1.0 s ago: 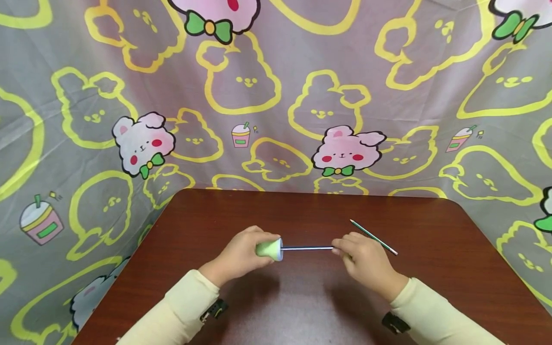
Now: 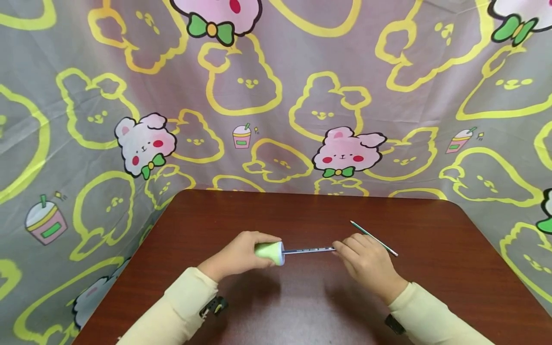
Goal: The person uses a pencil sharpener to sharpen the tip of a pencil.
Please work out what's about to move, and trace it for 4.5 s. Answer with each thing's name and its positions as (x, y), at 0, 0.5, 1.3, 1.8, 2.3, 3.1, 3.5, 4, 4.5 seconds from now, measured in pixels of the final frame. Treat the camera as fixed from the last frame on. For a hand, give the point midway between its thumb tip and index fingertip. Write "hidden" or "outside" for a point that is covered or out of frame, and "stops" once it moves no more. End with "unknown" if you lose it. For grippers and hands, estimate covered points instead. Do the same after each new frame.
dark blue pencil: (310, 250) (308, 256) (309, 250) (307, 254) (309, 249) (309, 242) stops
left hand: (277, 254) (278, 253) (276, 252) (276, 253) (277, 248) (276, 246) (278, 245) (274, 242) (275, 248)
right hand: (334, 248) (330, 262) (331, 249) (327, 260) (327, 254) (334, 240) (333, 248) (332, 241) (336, 239)

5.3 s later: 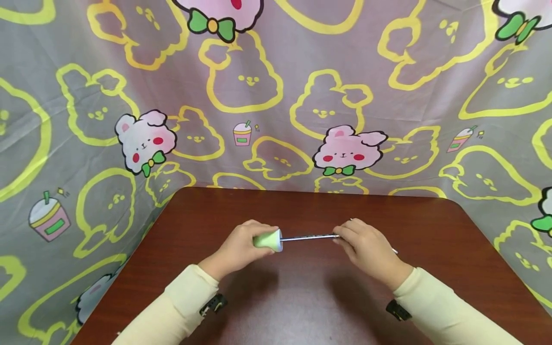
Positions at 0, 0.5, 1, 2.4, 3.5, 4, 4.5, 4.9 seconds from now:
dark blue pencil: (309, 238) (310, 246) (309, 245) (309, 247) (310, 248) (310, 253) (308, 243) (309, 248)
right hand: (332, 235) (333, 252) (333, 243) (332, 248) (332, 248) (332, 262) (329, 243) (328, 248)

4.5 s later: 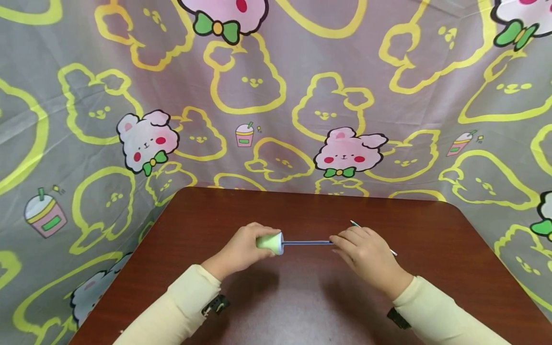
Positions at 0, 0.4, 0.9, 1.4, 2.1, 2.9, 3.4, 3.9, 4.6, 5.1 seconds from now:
dark blue pencil: (310, 242) (310, 248) (310, 252) (311, 250) (311, 250) (310, 248) (311, 247) (313, 243) (318, 238) (318, 233)
left hand: (278, 244) (280, 247) (281, 247) (280, 249) (282, 248) (280, 247) (281, 247) (273, 239) stops
right hand: (330, 243) (330, 248) (330, 261) (329, 250) (329, 254) (327, 251) (326, 249) (334, 249) stops

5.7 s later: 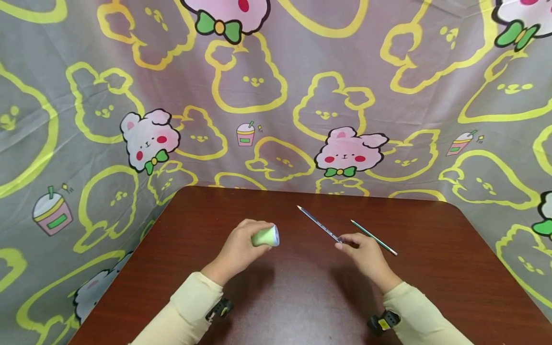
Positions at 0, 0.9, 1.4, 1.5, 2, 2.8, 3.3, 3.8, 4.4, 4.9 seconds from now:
green pencil sharpener: (266, 236) (273, 240) stops
dark blue pencil: (321, 226) (318, 230) (319, 234) (320, 234) (321, 235) (321, 239) stops
left hand: (272, 237) (278, 241) (281, 242) stops
right hand: (337, 244) (332, 246) (333, 247) (333, 247) (334, 248) (332, 251) (330, 254) stops

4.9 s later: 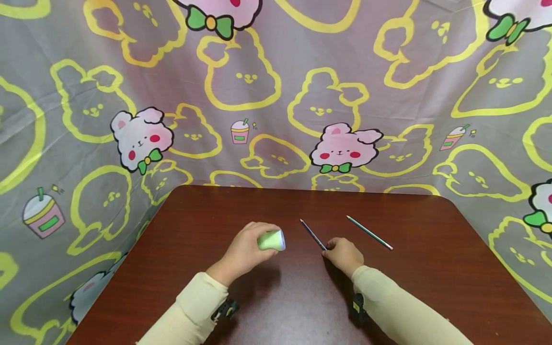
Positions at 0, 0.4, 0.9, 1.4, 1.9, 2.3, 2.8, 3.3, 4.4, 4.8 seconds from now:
right hand: (325, 252) (325, 248) (326, 242) (328, 242) (341, 239) (350, 236) (361, 234) (369, 233) (379, 237) (381, 238)

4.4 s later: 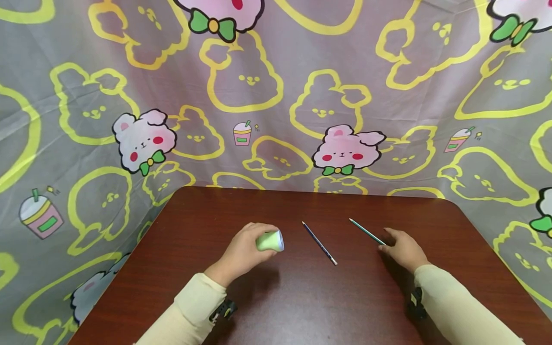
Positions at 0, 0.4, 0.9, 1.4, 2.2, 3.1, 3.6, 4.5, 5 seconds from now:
teal pencil: (372, 236) (372, 236) (372, 235) (373, 234) (372, 233) (366, 225) (361, 225) (351, 236) (343, 240)
right hand: (382, 239) (384, 241) (387, 246) (389, 247) (389, 243) (384, 237) (381, 235) (371, 243) (365, 245)

